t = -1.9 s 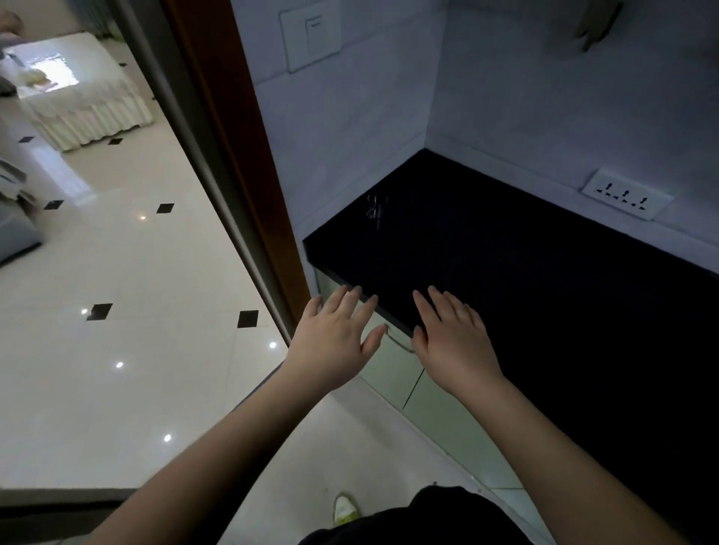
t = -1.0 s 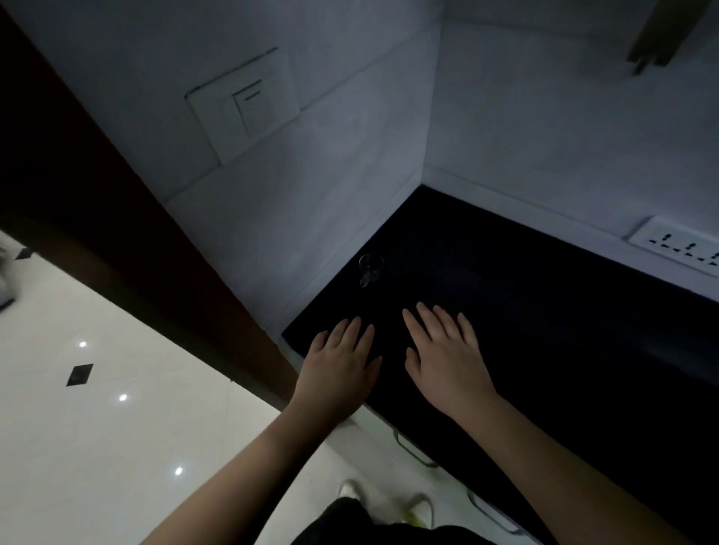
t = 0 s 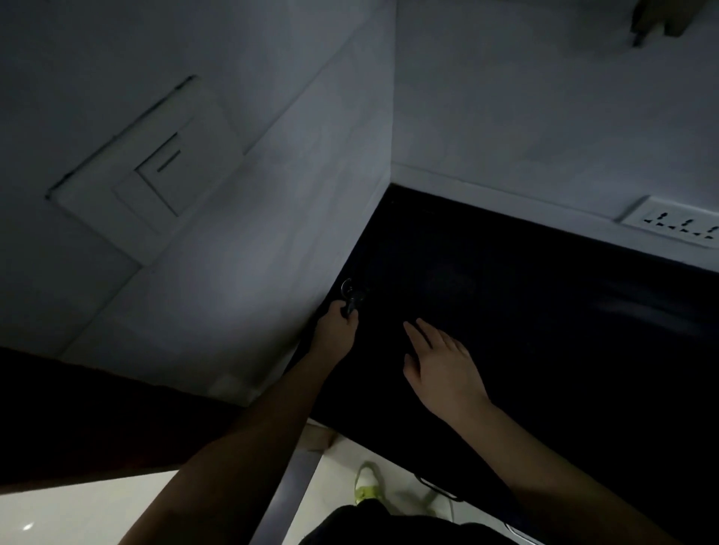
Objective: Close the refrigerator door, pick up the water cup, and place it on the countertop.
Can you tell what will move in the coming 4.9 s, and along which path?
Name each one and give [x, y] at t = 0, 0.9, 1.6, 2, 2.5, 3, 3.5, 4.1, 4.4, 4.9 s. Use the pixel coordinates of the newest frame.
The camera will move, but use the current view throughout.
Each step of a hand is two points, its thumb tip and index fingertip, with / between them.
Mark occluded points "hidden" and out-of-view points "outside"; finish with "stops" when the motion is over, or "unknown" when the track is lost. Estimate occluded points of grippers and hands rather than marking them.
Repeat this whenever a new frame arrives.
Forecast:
small clear glass cup with handle: [353, 293] [429, 298] [538, 355] [577, 397] outside outside outside hidden hidden hidden
left hand: [353, 312]/[345, 308] [411, 311]/[419, 324] [516, 359]/[523, 386] [552, 390]/[540, 416] outside outside outside unknown
right hand: [406, 356]/[407, 327] [472, 322]/[459, 311] [585, 367]/[554, 351] [608, 418]/[584, 397] outside outside unknown

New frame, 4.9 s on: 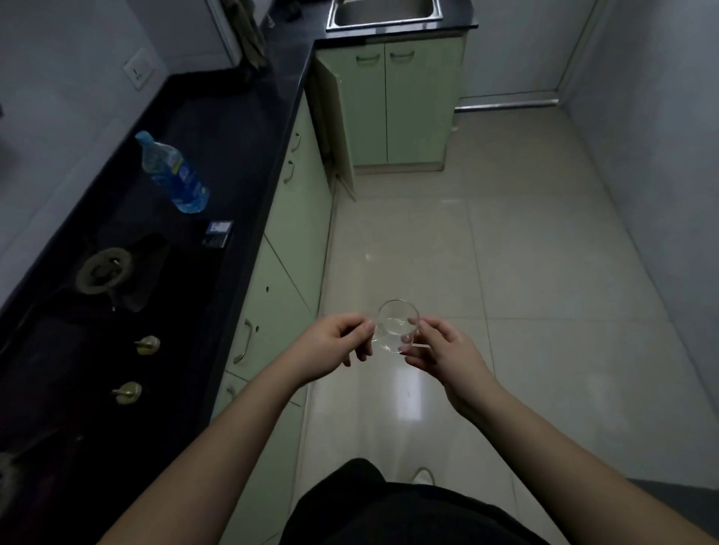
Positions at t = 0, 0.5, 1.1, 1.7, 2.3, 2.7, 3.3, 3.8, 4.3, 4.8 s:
small clear glass cup with handle: [397, 325] [362, 230] [333, 157] [336, 107] [276, 88] [238, 88] [205, 110] [190, 123] [201, 132] [208, 137]
left hand: [369, 325]/[368, 348] [341, 232]/[340, 249] [317, 161]/[317, 175] [324, 109]/[328, 118] [265, 93]/[270, 100] [231, 98]/[238, 105] [201, 121]/[208, 122] [187, 134]/[194, 133] [197, 147]/[203, 147] [206, 152]/[211, 151]
right hand: [418, 324]/[406, 324] [377, 231]/[371, 233] [345, 159]/[341, 161] [345, 111]/[342, 116] [286, 90]/[283, 98] [245, 86]/[242, 92] [211, 105]/[208, 110] [197, 122]/[194, 124] [206, 127]/[202, 129] [214, 131]/[210, 132]

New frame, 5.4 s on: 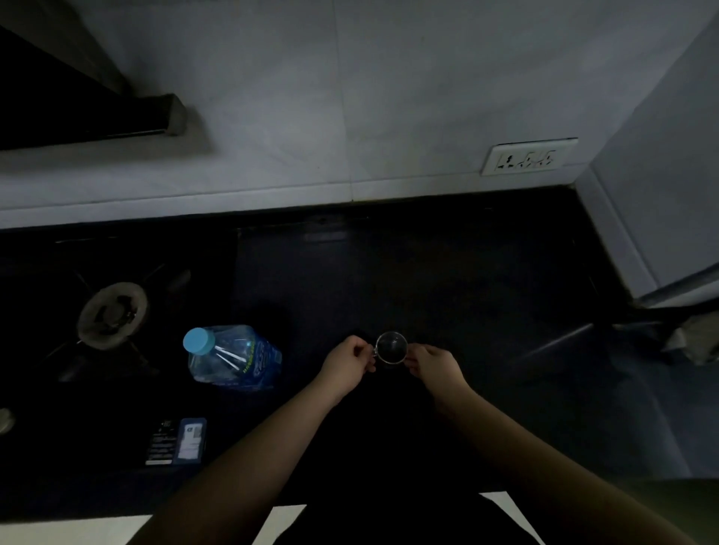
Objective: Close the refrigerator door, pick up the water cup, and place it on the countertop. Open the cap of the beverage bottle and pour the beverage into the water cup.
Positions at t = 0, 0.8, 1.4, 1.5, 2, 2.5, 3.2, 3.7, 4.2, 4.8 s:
left hand: [370, 345]/[375, 351] [355, 371]/[354, 367] [316, 413]/[321, 417] [297, 418]/[301, 422] [200, 398]/[188, 399] [239, 387]/[216, 315] [243, 386]/[230, 322] [246, 385]/[239, 329] [245, 384]/[228, 319] [245, 381]/[230, 327]
right hand: [413, 350]/[402, 350] [419, 376]/[408, 376] [365, 391]/[352, 395] [344, 395]/[331, 397] [242, 347]/[242, 357] [181, 342]/[222, 332] [177, 338]/[217, 332] [165, 353]/[226, 333] [188, 346]/[208, 319] [174, 334]/[224, 337]

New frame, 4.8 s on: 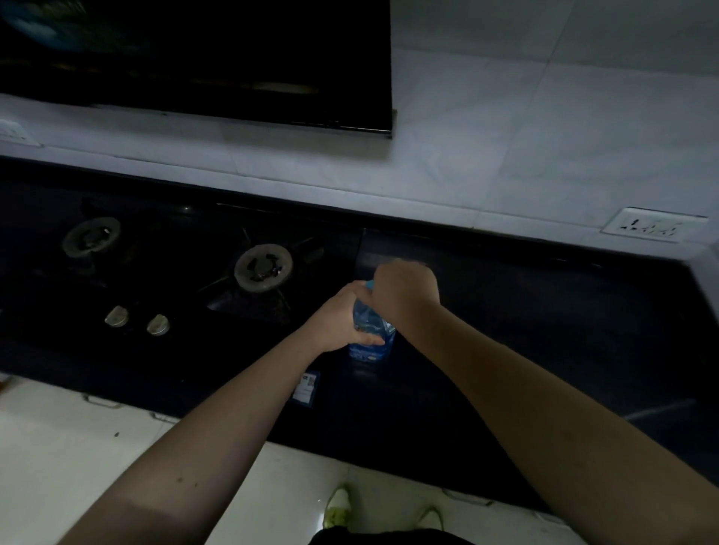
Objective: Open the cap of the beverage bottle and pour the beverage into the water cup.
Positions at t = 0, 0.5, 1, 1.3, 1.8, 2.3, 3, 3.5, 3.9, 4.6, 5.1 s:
blue plastic beverage bottle: [372, 325] [374, 325] [373, 326] [374, 324] [374, 323] [374, 323] [373, 322] [370, 323] [371, 323] [390, 327] [430, 344]
light blue bottle cap: [371, 287] [370, 295] [371, 287] [380, 284] [401, 395] [393, 410] stops
left hand: [383, 341]/[379, 294] [384, 343]/[377, 289] [384, 342]/[376, 290] [385, 344]/[376, 289] [383, 344]/[375, 289] [383, 344]/[374, 289] [383, 344]/[373, 287] [371, 354]/[363, 292] [364, 362]/[354, 305] [376, 370]/[373, 319] [421, 393]/[408, 339]
right hand: [357, 280]/[389, 295] [365, 313]/[348, 286] [358, 293]/[371, 281] [372, 291]/[369, 271] [396, 411]/[396, 390] [394, 426]/[388, 401] [397, 385]/[407, 354] [372, 340]/[397, 290] [360, 339]/[388, 285] [383, 345]/[411, 303] [441, 365]/[466, 334]

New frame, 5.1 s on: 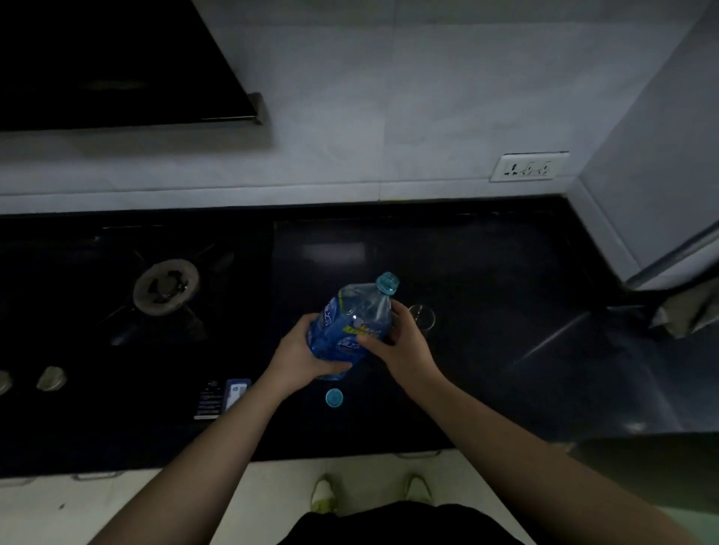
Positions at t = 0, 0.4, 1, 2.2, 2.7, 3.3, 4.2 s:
blue plastic beverage bottle: [351, 323] [361, 327] [361, 333] [359, 333] [357, 334] [355, 334] [352, 337]
left hand: [347, 372]/[328, 323] [352, 369]/[330, 324] [349, 374]/[333, 338] [349, 372]/[332, 339] [346, 371]/[331, 337] [344, 373]/[329, 337] [339, 376]/[323, 340]
right hand: [357, 340]/[378, 305] [369, 323]/[383, 310] [377, 324]/[381, 320] [378, 323]/[377, 321] [375, 323]/[375, 323] [373, 324]/[374, 323] [368, 326]/[368, 325]

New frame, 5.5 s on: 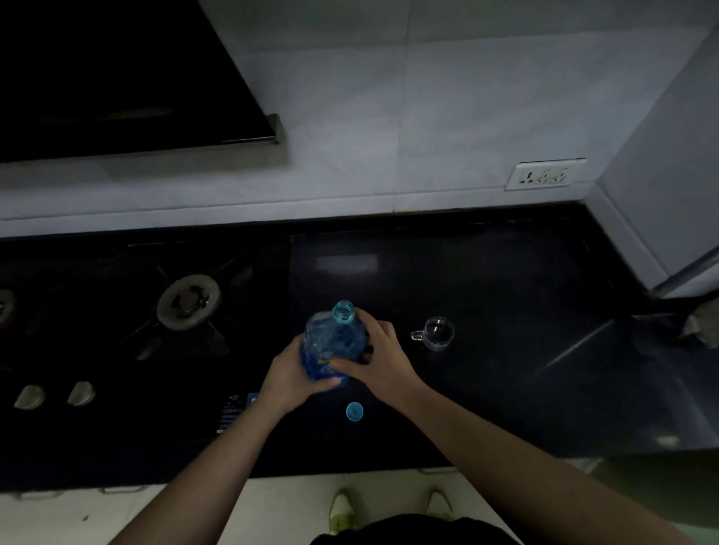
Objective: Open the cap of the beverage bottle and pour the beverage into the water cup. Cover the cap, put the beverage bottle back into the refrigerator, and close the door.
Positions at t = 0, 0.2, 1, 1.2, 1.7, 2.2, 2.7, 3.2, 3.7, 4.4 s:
blue plastic beverage bottle: [334, 343] [325, 344] [316, 350] [316, 351] [310, 353] [312, 352] [314, 354] [313, 354] [312, 355] [309, 360]
light blue bottle cap: [355, 411] [355, 411] [355, 411] [351, 412] [360, 344] [301, 317] [302, 325] [297, 323] [297, 320] [296, 327]
left hand: [343, 386]/[321, 340] [337, 386]/[319, 341] [322, 392]/[312, 354] [318, 390]/[304, 335] [317, 375]/[298, 302] [323, 370]/[310, 314] stops
right hand: [330, 363]/[353, 310] [330, 362]/[345, 310] [335, 420]/[346, 383] [339, 425]/[345, 386] [352, 346]/[351, 336] [296, 330]/[290, 303] [300, 329]/[288, 318] [281, 340]/[331, 324] [288, 326]/[294, 308] [302, 332]/[297, 309]

